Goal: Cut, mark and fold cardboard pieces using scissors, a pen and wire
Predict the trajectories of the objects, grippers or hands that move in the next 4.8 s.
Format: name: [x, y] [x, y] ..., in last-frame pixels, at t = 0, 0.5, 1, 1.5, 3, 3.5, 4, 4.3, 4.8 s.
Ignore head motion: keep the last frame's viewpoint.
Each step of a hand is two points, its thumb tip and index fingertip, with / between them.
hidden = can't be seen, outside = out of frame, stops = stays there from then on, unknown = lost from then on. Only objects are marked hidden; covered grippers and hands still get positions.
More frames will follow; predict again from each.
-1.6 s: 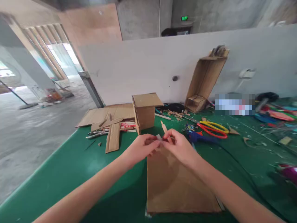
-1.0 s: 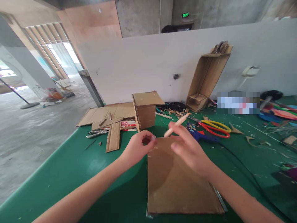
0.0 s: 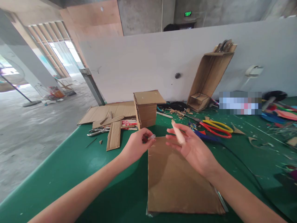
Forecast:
pale pink pen: [178, 133] [180, 141] [178, 144] [176, 145] hidden hidden [176, 124] stops
clear pen cap: [152, 137] [155, 142] [157, 143] hidden hidden hidden hidden hidden hidden
large cardboard sheet: [177, 178] [177, 178] [177, 178] [177, 178] [188, 158] [189, 120] [179, 41] [178, 33] [193, 65]
red and yellow scissors: [211, 126] [211, 126] [211, 126] [211, 126] [209, 124] [220, 114] [213, 129] [200, 149] [198, 152]
left hand: [155, 139]/[153, 139] [158, 143]/[156, 144] [158, 143]/[157, 146] [156, 148]/[159, 148] [138, 148]/[142, 143] [169, 146]/[168, 135] [156, 92]/[151, 84] [156, 93]/[150, 84] [165, 105]/[159, 99]
right hand: [182, 135]/[175, 127] [175, 136]/[176, 141] [171, 139]/[173, 144] [169, 139]/[170, 146] [219, 126]/[218, 127] [219, 119]/[231, 121] [192, 138]/[199, 144] [192, 160]/[192, 159] [193, 167]/[191, 161]

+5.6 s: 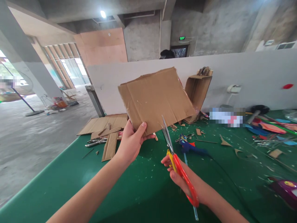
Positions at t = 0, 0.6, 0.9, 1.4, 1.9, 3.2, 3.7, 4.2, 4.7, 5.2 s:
large cardboard sheet: [156, 101] [157, 100] [155, 102] [155, 104] [154, 106] [156, 104] [158, 104] [162, 107] [166, 109] [165, 110]
red and yellow scissors: [176, 162] [175, 163] [175, 163] [166, 164] [174, 161] [174, 160] [174, 161] [175, 159] [178, 158] [178, 157]
left hand: [149, 122]/[145, 117] [149, 123]/[146, 119] [147, 123]/[144, 119] [146, 123]/[143, 119] [144, 123]/[142, 118] [148, 125]/[144, 120] [148, 125]/[145, 121] [151, 128]/[147, 123] [153, 131]/[151, 126] [153, 133]/[151, 129]
right hand: [169, 173]/[165, 164] [169, 175]/[163, 159] [170, 165]/[163, 159] [171, 163]/[162, 159] [171, 152]/[169, 160] [171, 164]/[166, 163] [167, 164]/[169, 165] [169, 164]/[171, 166] [172, 161]/[172, 165] [172, 160]/[176, 166]

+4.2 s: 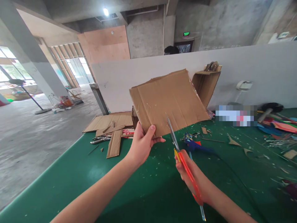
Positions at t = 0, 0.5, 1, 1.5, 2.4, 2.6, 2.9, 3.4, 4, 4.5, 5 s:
large cardboard sheet: [168, 103] [173, 106] [172, 106] [172, 107] [175, 108] [176, 107] [178, 106] [175, 107] [156, 121] [116, 90] [130, 80]
red and yellow scissors: [181, 158] [184, 157] [185, 156] [188, 156] [187, 157] [187, 158] [188, 159] [187, 163] [183, 167] [198, 156] [189, 158]
left hand: [156, 125]/[152, 120] [159, 129]/[156, 123] [159, 131]/[156, 127] [161, 132]/[159, 127] [165, 134]/[160, 130] [165, 135]/[161, 131] [166, 136]/[163, 131] [130, 107]/[129, 103] [132, 128]/[134, 120] [104, 100]/[103, 97] [127, 107]/[124, 103]
right hand: [175, 162]/[177, 165] [178, 159]/[178, 164] [179, 159]/[182, 165] [180, 155]/[186, 166] [178, 157]/[183, 166] [178, 157]/[183, 167] [179, 157]/[184, 165] [178, 163]/[186, 169] [177, 172]/[186, 169] [189, 159]/[199, 158] [183, 164]/[185, 166]

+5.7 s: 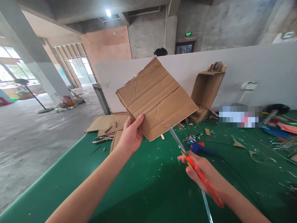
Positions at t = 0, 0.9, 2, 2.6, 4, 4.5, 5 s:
large cardboard sheet: [155, 99] [158, 102] [158, 100] [158, 93] [167, 100] [171, 98] [170, 99]
left hand: [144, 115]/[141, 113] [145, 116]/[143, 114] [147, 117]/[145, 114] [149, 117]/[146, 113] [156, 122]/[155, 117] [158, 123]/[158, 117] [157, 122]/[158, 116]
right hand: [184, 168]/[183, 166] [186, 166]/[181, 165] [185, 163]/[191, 173] [184, 167]/[188, 168] [189, 165]/[190, 172] [188, 165]/[190, 167] [186, 168]/[190, 176]

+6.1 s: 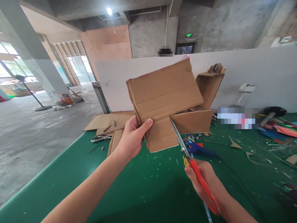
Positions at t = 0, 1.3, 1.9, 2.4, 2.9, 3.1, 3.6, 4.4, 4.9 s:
large cardboard sheet: [163, 96] [169, 123] [105, 94] [109, 126] stops
small cardboard rectangle: [192, 121] [179, 150] [181, 152] [170, 167] [172, 161] [168, 170] [167, 166] [165, 166] [170, 166]
red and yellow scissors: [191, 163] [174, 172] [174, 172] [174, 172] [174, 172] [161, 180] [145, 171] [145, 171] [143, 190]
partly built cardboard box: hidden hidden [147, 118] [147, 118] [147, 119] [147, 119] [147, 122] [155, 126] [156, 126]
left hand: [154, 120]/[154, 116] [153, 123]/[152, 119] [100, 101]/[96, 98] [104, 120]/[100, 120] unknown
right hand: [184, 165]/[195, 179] [178, 150]/[174, 139] [180, 151]/[176, 150] [172, 166]/[165, 161] [173, 167]/[167, 154] [170, 174]/[164, 163] [169, 175]/[160, 160] [183, 169]/[165, 155] [217, 141]/[214, 137]

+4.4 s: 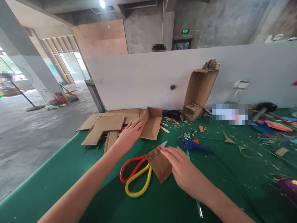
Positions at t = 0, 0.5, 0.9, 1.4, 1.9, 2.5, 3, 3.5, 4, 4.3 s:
small cardboard rectangle: [160, 164] [165, 164] [159, 158] [157, 165] [162, 148] [154, 166] [166, 170] [166, 169] [163, 170] [165, 168]
red and yellow scissors: [141, 170] [138, 189] [145, 163] [142, 146] stops
thin piece of wire: hidden hidden [226, 134] hidden hidden hidden hidden hidden [162, 165] [162, 164]
left hand: [134, 134]/[144, 130] [164, 179]/[159, 152] [151, 168]/[153, 148] [149, 173]/[151, 156] [155, 157]/[154, 139] [146, 165]/[151, 146] [161, 181]/[160, 150] [161, 190]/[157, 150] [160, 189]/[156, 151] [160, 187]/[157, 150]
right hand: [178, 166]/[160, 153] [212, 138]/[209, 134] [227, 134]/[226, 136] [198, 131]/[197, 140] [165, 163]/[170, 172] [172, 156]/[174, 160] [177, 144]/[182, 157] [169, 136]/[172, 154] [163, 144]/[167, 158] [161, 144]/[162, 156]

